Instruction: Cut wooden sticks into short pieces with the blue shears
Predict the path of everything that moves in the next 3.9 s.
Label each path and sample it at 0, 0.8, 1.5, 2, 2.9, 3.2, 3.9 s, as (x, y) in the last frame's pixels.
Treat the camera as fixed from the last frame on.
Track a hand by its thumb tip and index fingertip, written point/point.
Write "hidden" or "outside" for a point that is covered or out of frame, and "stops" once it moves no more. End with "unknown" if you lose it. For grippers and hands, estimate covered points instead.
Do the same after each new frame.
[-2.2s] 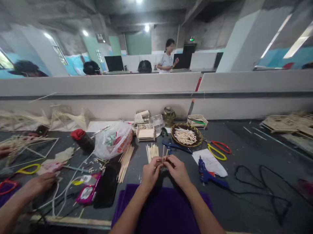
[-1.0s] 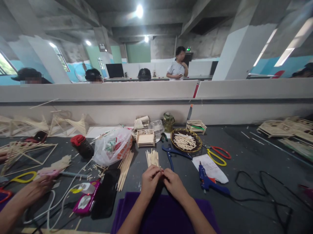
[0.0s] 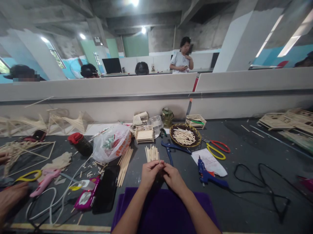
long wooden stick: (161, 162) (162, 160) (160, 159) (159, 162) (147, 152) stops
short wooden measuring stick: hidden hidden hidden hidden (171, 175) (168, 170) (165, 159)
left hand: (163, 165)/(164, 162) (165, 166)/(167, 165) (163, 165)/(165, 163) (163, 164)/(165, 162) (149, 151)/(148, 149) (150, 152)/(149, 150) (151, 152)/(150, 150)
right hand: (163, 172)/(159, 175) (163, 174)/(159, 175) (163, 173)/(159, 175) (164, 174)/(160, 176) (166, 166)/(165, 166) (163, 170)/(162, 169) (172, 160)/(173, 161)

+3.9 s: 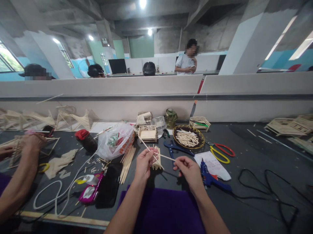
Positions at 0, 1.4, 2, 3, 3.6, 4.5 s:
long wooden stick: (151, 152) (163, 161) (164, 160) (163, 158) (159, 162) (151, 164)
short wooden measuring stick: (168, 158) (163, 166) (164, 165) (162, 167) (159, 175) (149, 177)
left hand: (154, 151)/(153, 149) (166, 169)/(169, 171) (167, 170)/(169, 171) (167, 168)/(169, 170) (165, 167)/(164, 167) (156, 167)/(156, 167)
right hand: (175, 160)/(175, 161) (163, 165)/(163, 167) (164, 165)/(163, 166) (163, 162)/(162, 163) (173, 157)/(176, 149) (170, 161)/(179, 149)

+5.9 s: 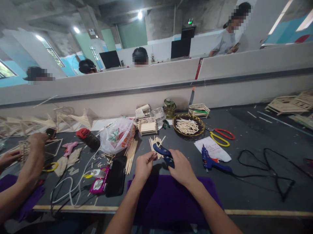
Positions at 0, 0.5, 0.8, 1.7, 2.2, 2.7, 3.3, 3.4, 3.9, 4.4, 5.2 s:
blue shears: (165, 155) (169, 156) (173, 155) (174, 148) (170, 161) stops
long wooden stick: (156, 149) (161, 152) (163, 152) (155, 153) (149, 152) hidden hidden hidden hidden hidden hidden
short wooden offcut: hidden hidden (196, 152) (196, 152) (196, 152) hidden hidden hidden (186, 122) hidden hidden
left hand: (157, 157)/(160, 157) (155, 160)/(161, 159) (158, 158)/(163, 157) (159, 151)/(160, 152) (151, 150)/(150, 149) (149, 148)/(149, 147) (151, 151)/(151, 146) (152, 152)/(152, 147) (152, 152)/(153, 148) (151, 152)/(151, 148) (153, 155)/(154, 150)
right hand: (171, 164)/(168, 152) (173, 165)/(170, 156) (173, 161)/(173, 159) (173, 153)/(177, 151) (174, 156)/(180, 155) (190, 153)/(190, 152) (194, 150)/(192, 148) (193, 149)/(191, 147) (189, 124)/(189, 120) (194, 160)/(196, 162) (203, 152)/(207, 151)

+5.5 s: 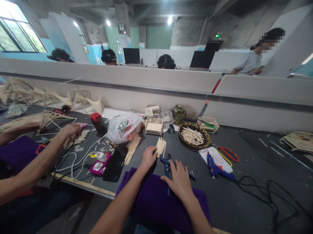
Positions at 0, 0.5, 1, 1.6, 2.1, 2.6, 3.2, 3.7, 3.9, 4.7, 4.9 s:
blue shears: (167, 166) (178, 164) (187, 163) (187, 164) (191, 164) stops
bunch of cut wooden sticks: (160, 147) (166, 146) (172, 147) (167, 144) stops
long wooden stick: hidden hidden hidden hidden hidden (143, 142) (148, 149) (157, 144) (157, 145) (161, 148) (162, 145)
short wooden measuring stick: hidden hidden hidden hidden hidden hidden hidden (166, 143) (166, 146) (162, 154) (161, 152)
left hand: (156, 153)/(159, 151) (169, 153)/(165, 148) (169, 151)/(170, 150) (157, 146)/(158, 144) (137, 147)/(136, 145) (142, 144)/(142, 146) (150, 144)/(149, 144) (157, 142)/(159, 140) (158, 142)/(160, 140) (164, 148)/(165, 146) (164, 147)/(165, 145)
right hand: (166, 174)/(172, 161) (180, 170)/(183, 159) (186, 167)/(191, 160) (185, 165)/(188, 155) (170, 152)/(168, 148) (165, 138)/(163, 137) (166, 138)/(164, 137) (167, 143)/(166, 140) (169, 143)/(170, 140) (163, 152)/(164, 138) (165, 150)/(163, 145)

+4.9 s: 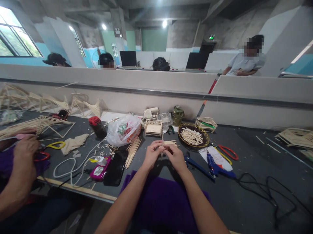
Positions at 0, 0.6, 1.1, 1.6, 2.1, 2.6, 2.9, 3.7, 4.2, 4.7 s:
blue shears: (192, 162) (192, 162) (192, 162) (192, 162) (180, 163) (172, 162) (172, 161) (174, 159) (169, 158) (176, 167)
long wooden stick: (162, 147) (164, 153) (163, 149) (163, 148) (160, 149) (160, 152) (161, 153) (164, 156) (159, 155) (153, 154)
short wooden measuring stick: (162, 154) hidden hidden hidden hidden hidden hidden hidden hidden (152, 157)
left hand: (165, 149)/(165, 147) (166, 157)/(167, 154) (165, 155)/(167, 153) (166, 154)/(167, 155) (163, 153)/(164, 153) (159, 157)/(163, 160) (158, 159)/(163, 161) (159, 162)/(165, 162) (157, 159)/(160, 162) (158, 149)/(158, 149)
right hand: (165, 151)/(163, 147) (164, 158)/(160, 157) (163, 159)/(160, 161) (173, 163)/(178, 156) (181, 168)/(182, 159) (173, 168)/(172, 154) (172, 168)/(172, 154) (172, 166)/(172, 165) (169, 167)/(170, 165) (174, 176)/(178, 164)

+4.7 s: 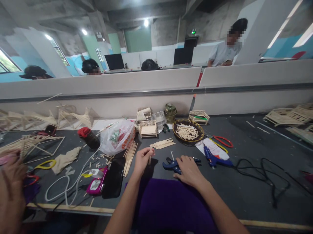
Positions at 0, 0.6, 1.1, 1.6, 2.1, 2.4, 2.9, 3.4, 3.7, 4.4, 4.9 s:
long wooden stick: (150, 157) (153, 152) (155, 155) (156, 152) (162, 151) hidden hidden hidden hidden hidden hidden
short wooden measuring stick: (150, 160) (153, 159) (155, 158) (156, 155) (165, 156) (165, 155) (165, 154) (165, 153) (165, 152) stops
short wooden offcut: (172, 155) (168, 155) (172, 149) (178, 135) hidden hidden hidden hidden hidden hidden hidden
long wooden stick: hidden hidden hidden hidden hidden hidden hidden hidden (135, 150) (153, 154) (153, 154)
left hand: (154, 151)/(155, 151) (156, 153)/(157, 151) (158, 157)/(158, 154) (158, 157)/(158, 155) (158, 155)/(160, 151) (155, 156)/(156, 149) (140, 158)/(140, 153) (134, 158)/(133, 156) (134, 156)/(134, 156) (155, 154)/(154, 151) (155, 155)/(154, 152)
right hand: (175, 175)/(177, 162) (171, 155)/(171, 156) (171, 149)/(171, 148) (179, 136)/(181, 135) (167, 145)/(168, 146) (169, 142)/(173, 141) (169, 152)/(167, 149) (168, 152)/(164, 149) (170, 154)/(167, 151) (170, 150)/(169, 151) (171, 151)/(169, 152)

